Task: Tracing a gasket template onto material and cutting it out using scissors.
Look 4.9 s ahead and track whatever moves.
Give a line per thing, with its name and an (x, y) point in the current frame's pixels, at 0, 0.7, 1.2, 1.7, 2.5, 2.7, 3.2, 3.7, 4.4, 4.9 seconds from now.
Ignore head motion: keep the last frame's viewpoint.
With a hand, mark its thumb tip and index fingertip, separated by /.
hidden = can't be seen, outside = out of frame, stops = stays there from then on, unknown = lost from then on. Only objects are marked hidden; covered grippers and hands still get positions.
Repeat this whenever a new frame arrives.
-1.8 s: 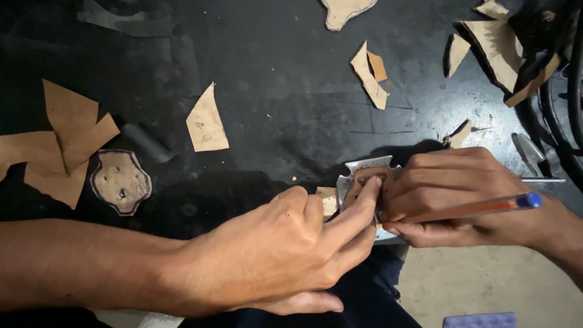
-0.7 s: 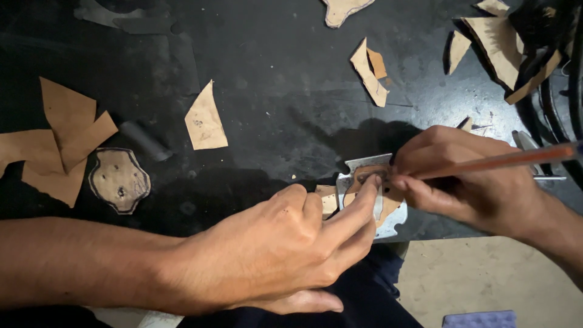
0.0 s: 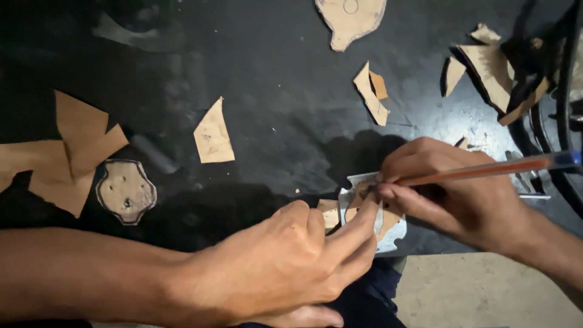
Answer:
orange ballpoint pen: (483, 170) (469, 179) (495, 258) (430, 309) (420, 296) (421, 299) (424, 303) (447, 302) (449, 299) (458, 297)
brown paper gasket with holes: (379, 213) (368, 211) (372, 218) (372, 213) (367, 197) (367, 196) (368, 196) (369, 201) (371, 206) (374, 212)
thin metal reed template: (377, 215) (374, 214) (362, 216) (357, 208) hidden hidden hidden (358, 208) (361, 209) (365, 213)
left hand: (349, 327)/(374, 220) (349, 255)/(378, 222) (343, 326)/(348, 238) (346, 318)/(329, 239) (346, 322)/(323, 245) (345, 323)/(318, 247) (345, 324)/(318, 246) (339, 319)/(327, 239) (337, 319)/(329, 238) (337, 314)/(342, 237)
right hand: (387, 198)/(384, 180) (379, 198)/(374, 182) (487, 261)/(465, 226) (393, 270)/(393, 248) (387, 255)/(389, 234) (387, 256)/(387, 235) (392, 263)/(389, 240) (400, 259)/(397, 232) (406, 263)/(403, 237) (408, 260)/(397, 234)

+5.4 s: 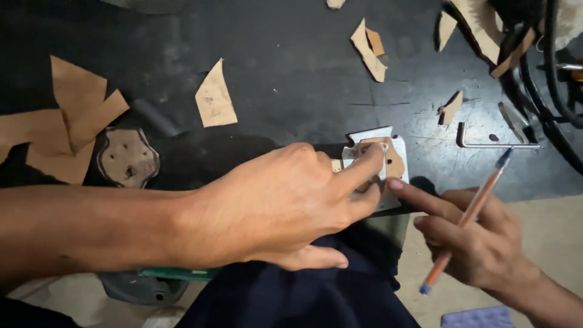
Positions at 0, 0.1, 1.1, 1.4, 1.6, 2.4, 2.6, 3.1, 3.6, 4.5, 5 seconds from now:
orange ballpoint pen: (466, 220) (446, 212) (496, 256) (435, 277) (433, 267) (429, 268) (431, 268) (445, 263) (448, 263) (488, 214) (488, 236)
left hand: (349, 267)/(375, 182) (350, 264)/(366, 185) (363, 267)/(353, 175) (362, 265)/(346, 178) (362, 264)/(345, 177) (363, 268)/(333, 184) (363, 268)/(339, 181) (360, 264)/(341, 180) (361, 264)/(346, 178) (360, 265)/(385, 163) (357, 258)/(369, 166)
right hand: (430, 226)/(424, 217) (419, 212)/(415, 218) (503, 310)/(487, 245) (420, 296)/(396, 234) (408, 262)/(390, 217) (407, 261)/(390, 218) (409, 265)/(390, 221) (430, 257)/(394, 214) (434, 264)/(399, 222) (480, 207)/(424, 203) (460, 239)/(454, 204)

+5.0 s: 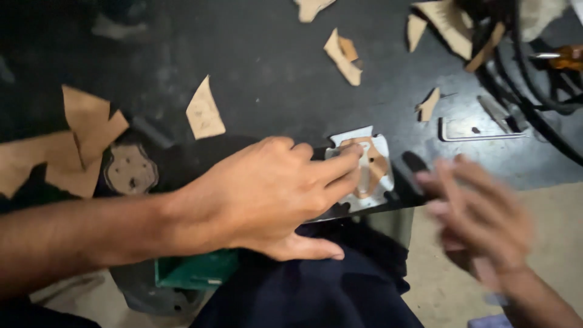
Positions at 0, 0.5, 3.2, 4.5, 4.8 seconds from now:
orange ballpoint pen: (466, 228) (410, 206) (547, 129) (570, 96) (532, 94)
brown paper gasket with holes: (369, 166) (372, 162) (354, 160) stops
thin metal reed template: (363, 168) (365, 165) (290, 35) stops
left hand: (342, 254)/(349, 167) (352, 253)/(369, 173) outside/(551, 310) (295, 206)/(296, 210) (350, 209)/(330, 187)
right hand: (441, 232)/(433, 199) (399, 213)/(394, 199) (546, 132)/(531, 106) (496, 156)/(581, 75) (470, 135)/(531, 81)

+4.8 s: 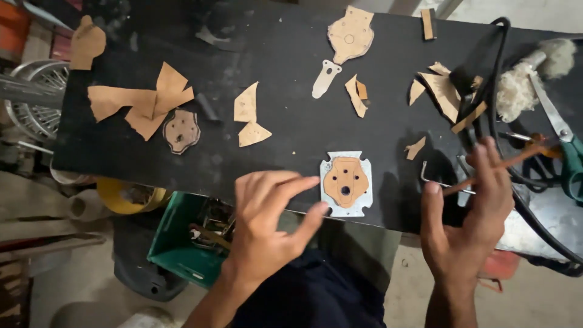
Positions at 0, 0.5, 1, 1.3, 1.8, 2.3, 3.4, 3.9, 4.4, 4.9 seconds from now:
orange ballpoint pen: (494, 168) (427, 147) stops
brown paper gasket with holes: (345, 181) (345, 181) (344, 180) (344, 181) (347, 185) (345, 186) (510, 170) (501, 170) (498, 185) (491, 190)
left hand: (326, 204)/(316, 183) (337, 195)/(327, 151) (335, 192)/(329, 155) (339, 188)/(331, 153) (339, 206)/(330, 150) (335, 205)/(328, 150) (328, 203)/(323, 149) (325, 201)/(318, 146) (325, 197)/(318, 145) (327, 193)/(322, 151)
right hand: (435, 182)/(480, 150) (390, 194)/(396, 187) (344, 199)/(347, 160) (344, 201)/(346, 162) (343, 200)/(347, 163) (342, 203)/(350, 149) (508, 169)/(525, 155) (498, 172)/(515, 156) (500, 178)/(483, 186) (491, 190)/(517, 173)

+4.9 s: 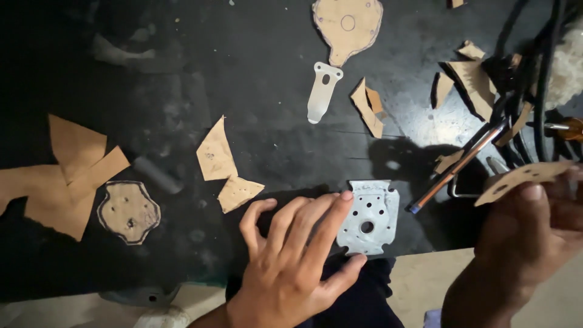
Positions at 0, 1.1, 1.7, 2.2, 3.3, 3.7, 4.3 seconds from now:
brown paper gasket with holes: (523, 180) (466, 166) (463, 168) (461, 191) (293, 239) (291, 281) (279, 262)
silver metal valve plate: (368, 217) (373, 217) (373, 217) (380, 230) (378, 236) stops
left hand: (362, 249)/(346, 199) (368, 260)/(354, 206) (370, 260)/(355, 206) (395, 282)/(372, 225) (282, 268)/(276, 236) (268, 309)/(258, 287) (254, 286)/(244, 264)
right hand: (530, 188)/(566, 172) (491, 174)/(519, 169) (488, 173)/(512, 172) (492, 197)/(530, 194) (484, 253)/(499, 246) (466, 242)/(469, 238) (462, 199)/(467, 192)

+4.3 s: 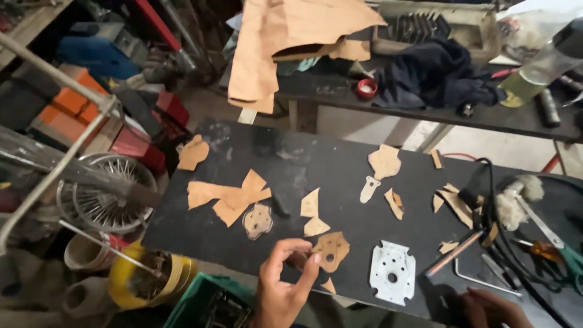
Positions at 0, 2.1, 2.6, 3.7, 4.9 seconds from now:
brown paper gasket with holes: (331, 251) (346, 266) (392, 309) (346, 242) (371, 250)
green-handled scissors: (560, 248) outside (452, 316) outside (510, 258)
left hand: (315, 256)/(310, 249) (335, 274)/(324, 272) (377, 314)/(366, 304) outside (380, 275)/(369, 237)
right hand: (468, 295)/(471, 290) outside outside/(414, 309) outside (543, 290)/(546, 280)

